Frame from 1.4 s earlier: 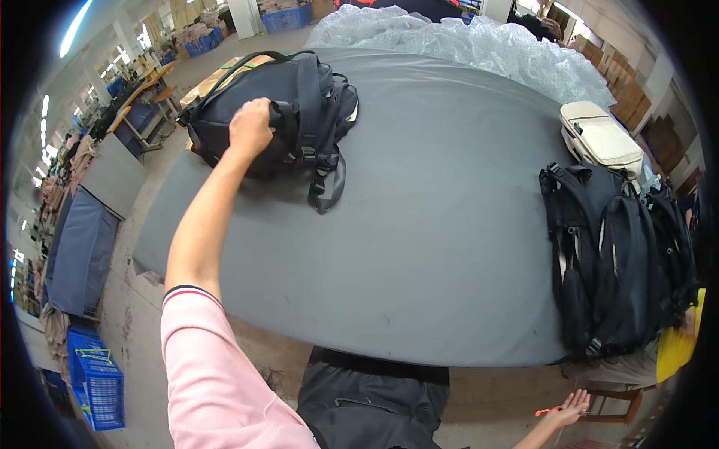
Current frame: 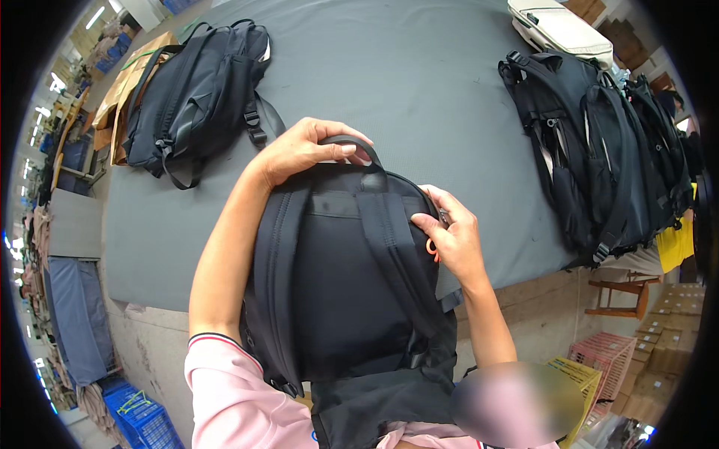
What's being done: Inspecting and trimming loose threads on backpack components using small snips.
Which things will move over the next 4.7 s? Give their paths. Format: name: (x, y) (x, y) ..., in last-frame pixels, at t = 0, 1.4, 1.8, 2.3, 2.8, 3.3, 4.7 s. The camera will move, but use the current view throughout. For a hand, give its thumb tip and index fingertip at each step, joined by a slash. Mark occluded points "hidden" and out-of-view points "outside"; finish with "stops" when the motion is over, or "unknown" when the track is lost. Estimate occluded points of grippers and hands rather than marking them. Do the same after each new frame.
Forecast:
black backpack: (351, 275) (342, 242) stops
thread snips with orange cord: (443, 218) (398, 159) (387, 166) (377, 158) (395, 141) (387, 153) (400, 154)
left hand: (357, 155)/(371, 144) (349, 146)/(358, 150) (349, 146)/(360, 149) (352, 146)/(360, 153) (356, 146)/(363, 156) (355, 146)/(362, 157) (350, 157)/(363, 148)
right hand: (412, 217)/(421, 190) (394, 169)/(379, 153) (389, 172)/(379, 155) (372, 165)/(376, 156) (384, 152)/(388, 159) (373, 162)/(380, 165) (396, 163)/(393, 149)

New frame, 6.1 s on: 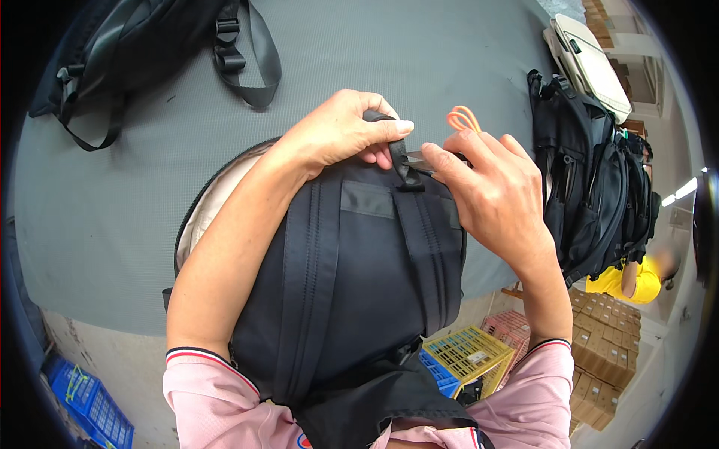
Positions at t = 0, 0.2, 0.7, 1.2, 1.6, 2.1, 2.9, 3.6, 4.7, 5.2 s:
black backpack: (343, 272) (342, 272) (339, 273) (337, 272) (336, 272) (335, 273) (336, 272) (342, 285) (346, 330) (349, 331)
thread snips with orange cord: (427, 161) (436, 161) (411, 173) (436, 170) (424, 178) (448, 182) (442, 177) (449, 208) (462, 297) (446, 297)
left hand: (417, 128)/(396, 136) (415, 127)/(400, 132) (413, 133)/(400, 127) (416, 137)/(403, 129) (414, 135)/(404, 127) (416, 136)/(405, 122) (412, 134)/(403, 118) (399, 118)/(403, 114) (408, 257)/(419, 245) (424, 277)/(409, 255)
right hand: (456, 168)/(437, 154) (428, 177)/(428, 152) (407, 179)/(418, 166) (419, 168)/(420, 167) (416, 174)/(425, 171) (437, 186)/(448, 163) (440, 191)/(443, 169) (428, 217)/(442, 198) (439, 300)/(460, 251) (433, 295)/(460, 256)

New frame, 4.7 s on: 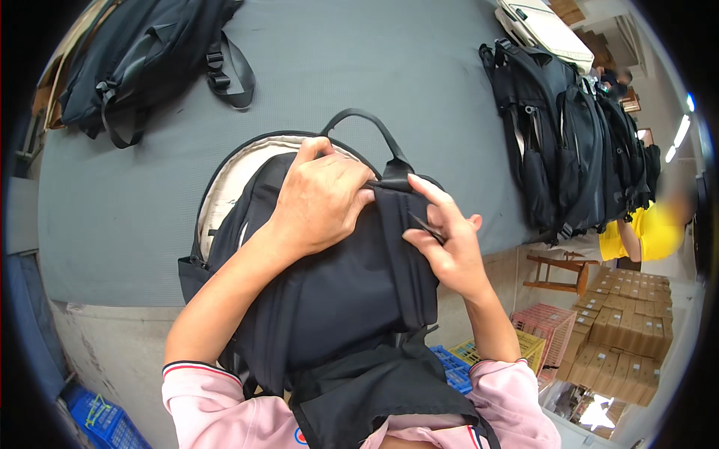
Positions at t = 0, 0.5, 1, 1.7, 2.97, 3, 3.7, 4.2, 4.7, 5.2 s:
black backpack: (320, 269) (324, 271) (324, 264) (323, 265) (325, 257) (325, 257) (324, 256) (325, 255) stops
thread snips with orange cord: (430, 230) (416, 234) (418, 202) (420, 201) (418, 197) (409, 199) (448, 190) (405, 195) (414, 197) (413, 158)
left hand: (365, 194)/(368, 177) (386, 213)/(365, 191) (379, 208)/(378, 178) (380, 212)/(380, 191) (373, 210)/(370, 188) (372, 210)/(369, 188) (378, 206)/(365, 179) (376, 206)/(365, 180) (377, 206)/(364, 178) (382, 205)/(362, 174)
right hand: (410, 239)/(413, 183) (404, 236)/(417, 190) (419, 208)/(420, 190) (422, 208)/(420, 195) (398, 200)/(404, 169) (389, 204)/(391, 174) (433, 184)/(444, 180) (403, 200)/(415, 188) (408, 202)/(417, 189) (403, 159)/(405, 152)

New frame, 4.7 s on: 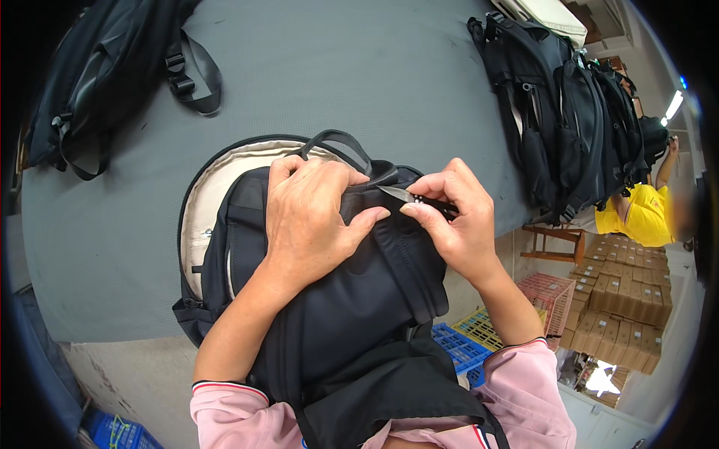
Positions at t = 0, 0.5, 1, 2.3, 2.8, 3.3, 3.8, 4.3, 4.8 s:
black backpack: (322, 275) (326, 271) (309, 266) (305, 302) (297, 296) (297, 297) (304, 297) (300, 289) (291, 285)
thread snips with orange cord: (416, 200) (410, 153) (413, 176) (297, 275) (292, 291) (380, 292) (314, 137) (329, 114) (301, 153)
left hand: (374, 212)/(357, 184) (379, 211)/(354, 179) (260, 165)/(240, 132) (276, 176)/(255, 182) (263, 195)/(266, 201) (256, 195)/(262, 176) (302, 203)/(268, 190) (279, 189)/(279, 178) (276, 179)/(283, 165)
right hand: (408, 205)/(418, 191) (399, 155)/(401, 147) (402, 178)/(394, 157) (272, 288)/(266, 261) (278, 302)/(266, 273) (369, 282)/(349, 266) (320, 140)/(315, 134) (318, 126)/(321, 100) (322, 154)/(307, 138)

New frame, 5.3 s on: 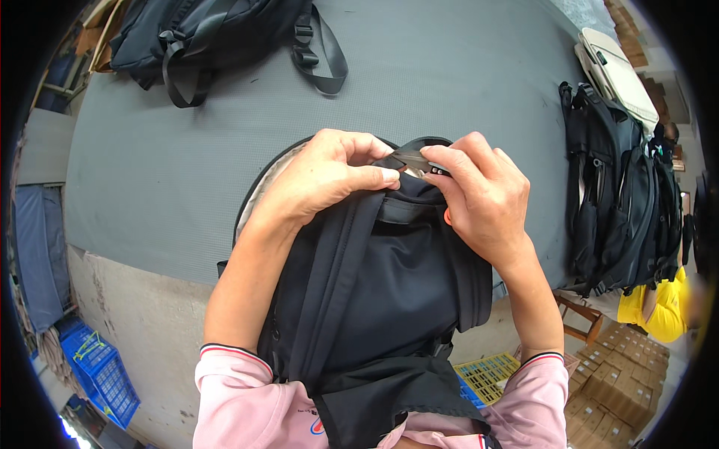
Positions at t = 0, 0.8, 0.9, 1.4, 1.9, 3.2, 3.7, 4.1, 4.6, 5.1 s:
black backpack: (366, 273) (371, 276) (368, 277) (388, 274) (386, 269) (387, 286) (385, 283) (365, 275) (454, 174) (465, 203)
thread snips with orange cord: (424, 165) (459, 162) (458, 159) (525, 180) (468, 166) (505, 259) (486, 307) (468, 302) (557, 218) (443, 273)
left hand: (398, 178)/(397, 169) (385, 174)/(371, 139) (382, 179)/(376, 136) (372, 168)/(376, 126) (383, 138)/(392, 121) (340, 199)/(347, 176) (292, 236)/(288, 208) (262, 302)/(217, 273) (342, 203)/(290, 150) (396, 263)/(385, 257)
right hand: (435, 173)/(436, 157) (446, 169)/(446, 148) (444, 166)/(443, 148) (511, 179)/(526, 165) (453, 170)/(451, 167) (491, 253)/(478, 256) (466, 314)/(472, 306) (457, 314)/(454, 284) (549, 208)/(556, 190) (424, 279)/(433, 268)

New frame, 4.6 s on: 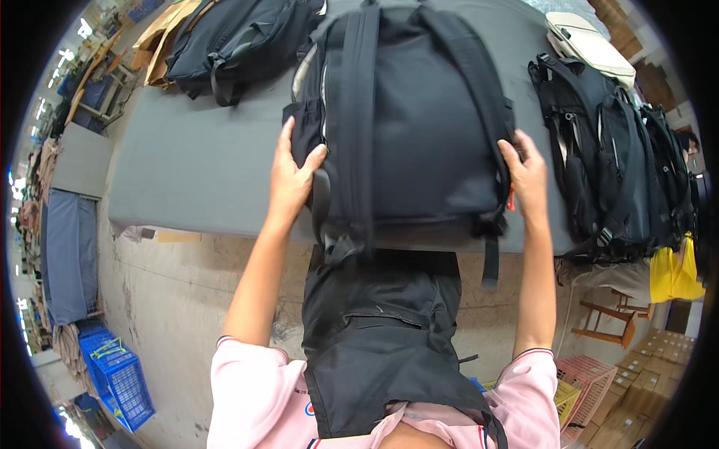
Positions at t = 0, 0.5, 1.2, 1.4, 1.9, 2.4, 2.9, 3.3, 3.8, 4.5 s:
black backpack: (402, 121) (397, 123) (398, 129) (406, 129) (411, 130) (413, 129) (411, 128) (412, 129) (404, 110) (425, 123)
thread snips with orange cord: (518, 154) (399, 186) (438, 211) (415, 199) (438, 212) (427, 208) (428, 209) (433, 215) (445, 207) (432, 161)
left hand: (324, 148)/(292, 121) (351, 166)/(344, 164) (392, 218)/(355, 206) (399, 227)/(376, 203) (410, 224)/(379, 190) (416, 227)/(387, 192) (415, 229)/(386, 191) (416, 231)/(386, 193) (395, 188)/(371, 181) (380, 215)/(385, 213)
right hand: (504, 143)/(512, 132) (382, 190)/(391, 185) (412, 198)/(416, 176) (411, 198)/(414, 188) (426, 217)/(441, 202) (420, 212)/(431, 196) (421, 213)/(435, 199) (425, 216)/(436, 201) (427, 207)/(437, 190) (393, 175)/(397, 139)

